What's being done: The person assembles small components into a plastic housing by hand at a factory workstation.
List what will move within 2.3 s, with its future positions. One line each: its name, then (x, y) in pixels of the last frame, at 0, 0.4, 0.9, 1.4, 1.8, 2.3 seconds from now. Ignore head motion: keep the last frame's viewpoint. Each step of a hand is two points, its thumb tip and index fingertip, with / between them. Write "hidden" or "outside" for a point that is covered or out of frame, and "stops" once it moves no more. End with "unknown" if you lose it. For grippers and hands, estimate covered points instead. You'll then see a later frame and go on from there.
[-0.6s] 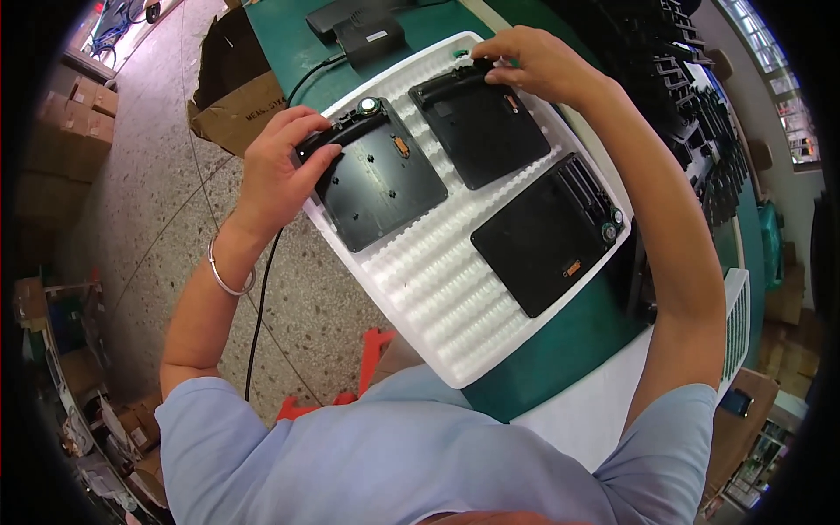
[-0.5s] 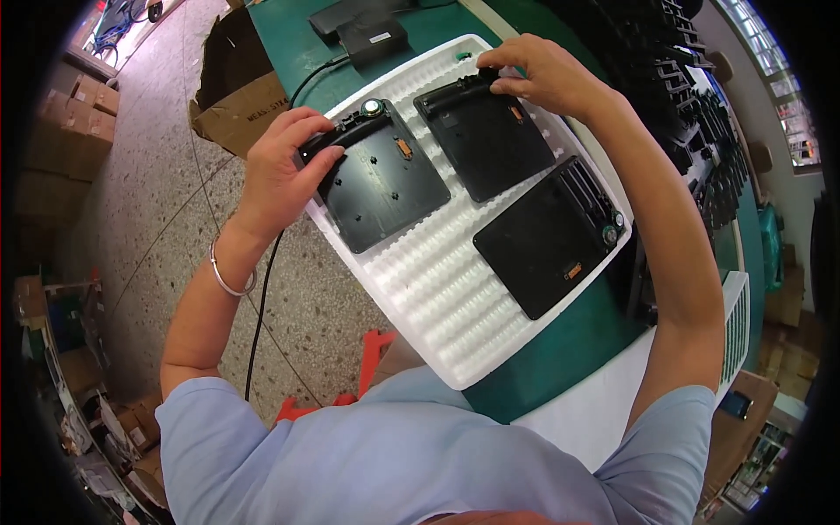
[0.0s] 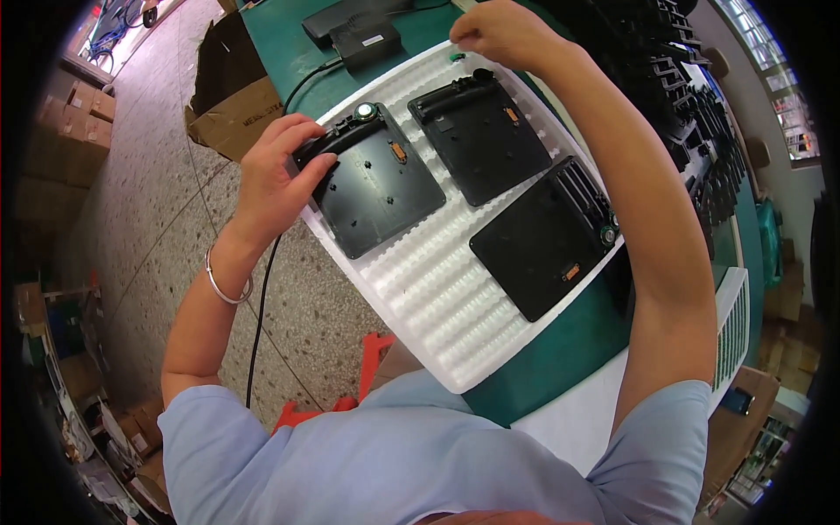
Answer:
small round green and silver component: (457, 56) (454, 59) (485, 57) (519, 58) (508, 67) (478, 83)
right hand: (463, 46)/(460, 38) (460, 54)/(466, 49) (450, 57)/(458, 52) (518, 49)/(515, 62) (516, 58)/(510, 69) (496, 70)/(482, 83)

